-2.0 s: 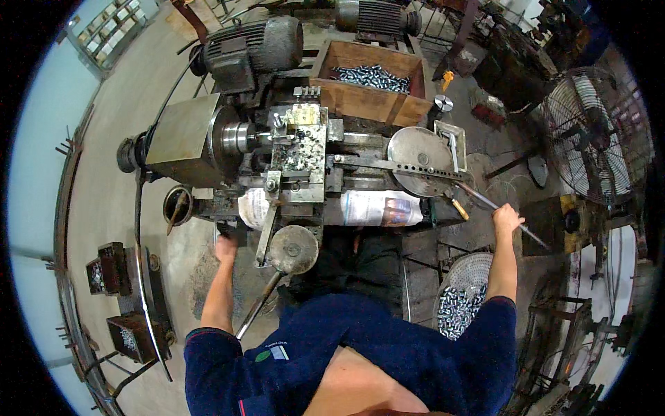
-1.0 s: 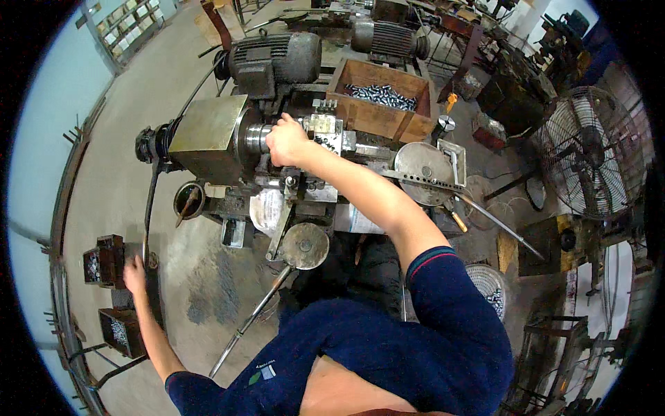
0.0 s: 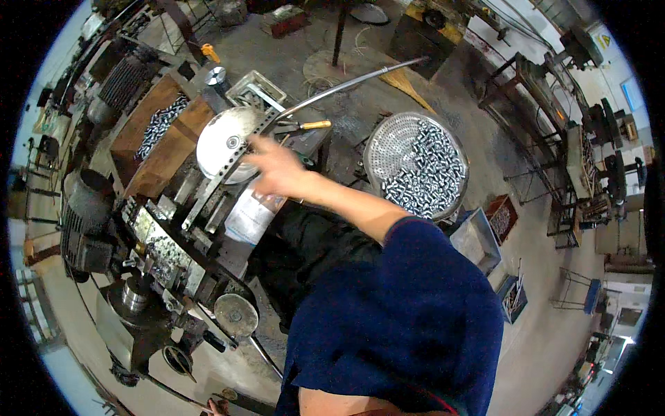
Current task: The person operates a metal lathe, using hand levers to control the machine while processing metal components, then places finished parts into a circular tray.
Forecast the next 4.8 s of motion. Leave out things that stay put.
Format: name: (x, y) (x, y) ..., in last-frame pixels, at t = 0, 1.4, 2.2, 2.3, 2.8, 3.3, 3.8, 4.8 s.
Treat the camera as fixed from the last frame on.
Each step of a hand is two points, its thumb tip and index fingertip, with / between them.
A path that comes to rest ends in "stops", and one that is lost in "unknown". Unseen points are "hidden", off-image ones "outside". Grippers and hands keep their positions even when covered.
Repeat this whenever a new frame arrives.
long curved metal lever: (197, 404) (216, 414) (216, 414) (216, 414) (222, 411) outside outside outside
straight steel feed lever: (353, 82) (353, 82) (353, 82) (353, 82) (353, 82) (353, 82) (353, 82) (359, 185)
short black control handle: hidden hidden hidden hidden hidden hidden (205, 343) (217, 336)
small cylindrical metal part: hidden (226, 257) (156, 304) (144, 280) (146, 267) (143, 265) (145, 272) (145, 272)
left hand: (210, 390)/(209, 391) (182, 339)/(175, 328) (170, 358)/(172, 350) (171, 386)/(167, 380) (238, 405)/(238, 411) outside (222, 345)/(217, 346) (237, 353)/(234, 352)
right hand: (257, 185)/(245, 159) (263, 280)/(231, 268) (179, 312)/(162, 312) (163, 288)/(153, 281) (162, 278)/(155, 270) (161, 277)/(152, 271) (268, 151)/(250, 140) (367, 203)/(373, 192)

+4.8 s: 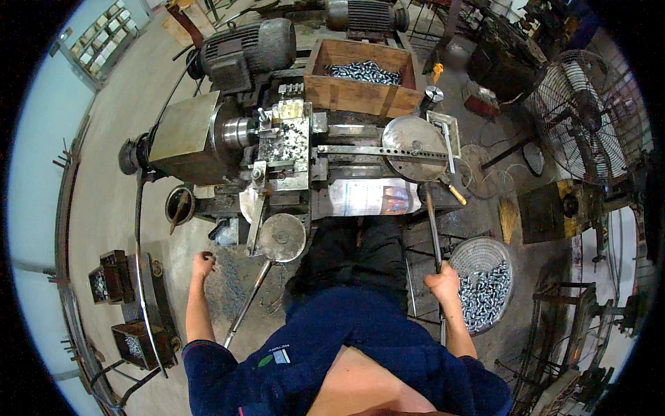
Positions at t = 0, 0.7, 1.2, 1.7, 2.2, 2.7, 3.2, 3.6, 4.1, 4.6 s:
long curved metal lever: (137, 258) (137, 258) (137, 258) (137, 258) (137, 258) (154, 265) (146, 251) (146, 245) (148, 255) (133, 282)
straight steel feed lever: (439, 260) (492, 207) (497, 210) stops
left hand: (214, 258)/(212, 254) (227, 239)/(219, 243) (228, 232)/(222, 234) (228, 236)/(221, 238) (120, 261)/(117, 263) (168, 278)/(165, 282) (153, 255)/(154, 262) (159, 249)/(160, 256) (159, 261)/(157, 265) (261, 205)/(264, 208)
right hand: (431, 276)/(440, 273) (482, 200)/(493, 182) (416, 180)/(416, 158) (375, 179)/(372, 156) (256, 152)/(254, 145) (261, 135)/(265, 124) (397, 191)/(401, 170) (467, 279)/(473, 279) (469, 272)/(473, 272) (342, 232)/(325, 216)

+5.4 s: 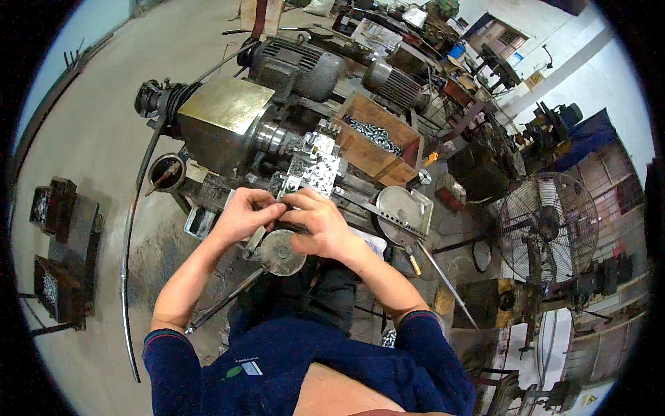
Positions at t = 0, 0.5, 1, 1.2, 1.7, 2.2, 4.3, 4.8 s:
long curved metal lever: (127, 239) (127, 239) (128, 236) (109, 229) (105, 206) (105, 206) (105, 206) (129, 206)
lathe tool carriage: (313, 172) (313, 172) (313, 172) (313, 172) (313, 172) (300, 177) (315, 175) (315, 175)
small cylindrical metal part: (283, 208) (289, 146) (289, 145) (289, 145) (290, 144) (290, 144) (290, 144) hidden
left hand: (282, 208)/(278, 216) (154, 201)/(148, 184) (135, 251)/(126, 252) (104, 246)/(101, 244) (118, 202)/(113, 195) (180, 223)/(181, 217) (159, 196)/(158, 190) (139, 232)/(124, 237)
right hand: (297, 237)/(287, 219) (295, 167)/(297, 159) (285, 159)/(289, 152) (288, 159)/(291, 152) (324, 174)/(322, 159) (429, 264)/(436, 250) (375, 212)/(380, 188) (278, 162)/(278, 157)

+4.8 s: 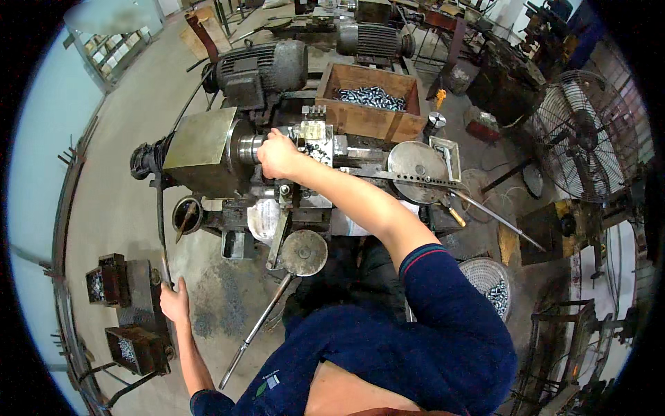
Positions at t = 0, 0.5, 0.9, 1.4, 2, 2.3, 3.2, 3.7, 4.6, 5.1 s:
long curved metal lever: (164, 260) (164, 246) (148, 250) (154, 255) (165, 284) (165, 284) (165, 284) (168, 279) (144, 263) (144, 263)
small cylindrical metal part: hidden hidden hidden hidden (327, 223) (312, 227) (272, 149) stops
left hand: (180, 279)/(169, 288) (176, 256)/(174, 258) (165, 258)/(168, 263) (163, 258)/(163, 268) (302, 217)/(319, 222) (307, 223)/(308, 234) (151, 261)/(149, 260) (181, 287)/(176, 294) (184, 255)/(179, 250) (219, 251)/(213, 245)
right hand: (272, 169)/(271, 163) (382, 128)/(385, 108) (438, 273)/(443, 271) (471, 291)/(474, 292) (351, 266)/(332, 234) (322, 255)/(310, 238) (282, 166)/(285, 157) (277, 167)/(278, 157) (309, 169)/(306, 155) (475, 221)/(482, 201)

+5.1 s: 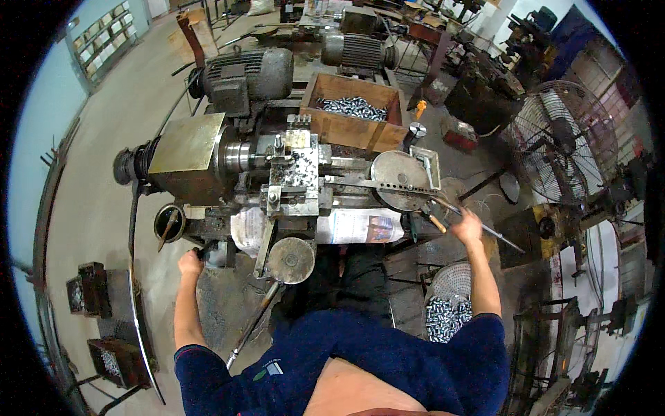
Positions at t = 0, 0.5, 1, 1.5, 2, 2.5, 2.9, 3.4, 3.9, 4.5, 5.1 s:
long curved metal lever: (131, 270) (131, 270) (131, 270) (131, 270) (131, 270) (131, 270) (131, 270) (129, 288) (141, 287) (145, 264) (136, 258)
straight steel feed lever: (482, 226) (457, 254) (426, 278) (471, 232) (479, 222) stops
lathe tool carriage: (296, 173) (288, 172) (284, 172) (283, 178) (289, 178) (295, 176) stops
small cylindrical metal part: (259, 157) (259, 157) (259, 157) (259, 157) (259, 157) (259, 157) (259, 156) (260, 154) (301, 136) (350, 117) hidden
left hand: (200, 260)/(194, 254) (194, 309)/(192, 302) (199, 280)/(199, 273) (208, 258)/(199, 256) (214, 260)/(206, 261) (213, 259)/(206, 258) (203, 261)/(195, 254) (137, 296)/(130, 299) (151, 292)/(144, 297) (160, 276)/(160, 274) (149, 263)/(150, 274)
right hand: (455, 226)/(462, 207) (455, 263)/(462, 258) (420, 289)/(429, 284) (469, 234)/(474, 232) (465, 224)/(477, 217) (464, 224)/(472, 215) (386, 173)/(384, 155) (269, 169)/(266, 159) (262, 177)/(261, 166) (350, 128)/(356, 120) (466, 304)/(467, 305)

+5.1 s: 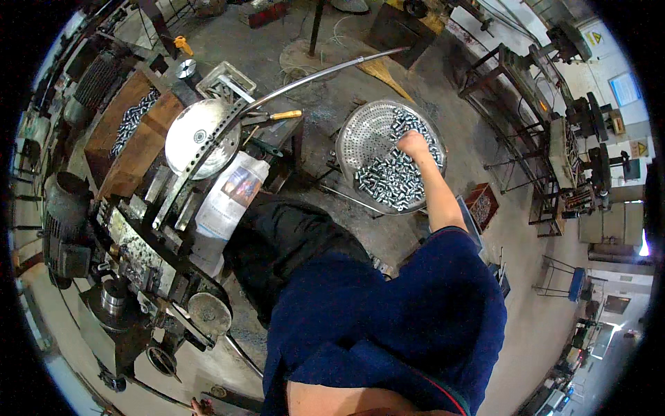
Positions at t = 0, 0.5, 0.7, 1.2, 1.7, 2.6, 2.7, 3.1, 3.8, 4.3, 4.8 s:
long curved metal lever: (181, 405) (183, 402) (185, 400) outside outside (208, 409) (208, 409) outside (196, 415) stops
straight steel feed lever: (327, 71) (327, 71) (327, 71) (327, 71) (327, 71) (327, 71) (327, 71) (327, 71) (327, 71) (336, 88) (328, 177)
lathe tool carriage: (139, 256) (139, 256) (139, 256) (139, 256) (139, 256) (139, 256) (139, 256) (139, 256) (139, 256) (150, 237) (143, 252)
small cylindrical metal part: hidden hidden hidden (181, 302) (176, 299) (124, 254) (125, 256) (125, 258) stops
left hand: (187, 394)/(196, 397) (191, 399)/(195, 402) (202, 397)/(195, 402) (163, 331)/(180, 320) (169, 332)/(180, 329) (220, 404)/(220, 410) (219, 402)/(222, 409) outside (206, 340)/(198, 339) (226, 365)/(224, 364) (231, 362)/(229, 359)
right hand: (401, 142)/(403, 141) (382, 136)/(386, 134) (363, 135)/(365, 134) (202, 328)/(180, 337) (196, 330)/(180, 333) (133, 274)/(128, 269) (132, 277)/(127, 272) (130, 278)/(126, 273) (234, 150)/(221, 141) (340, 97)/(340, 85) (341, 193)/(345, 181)

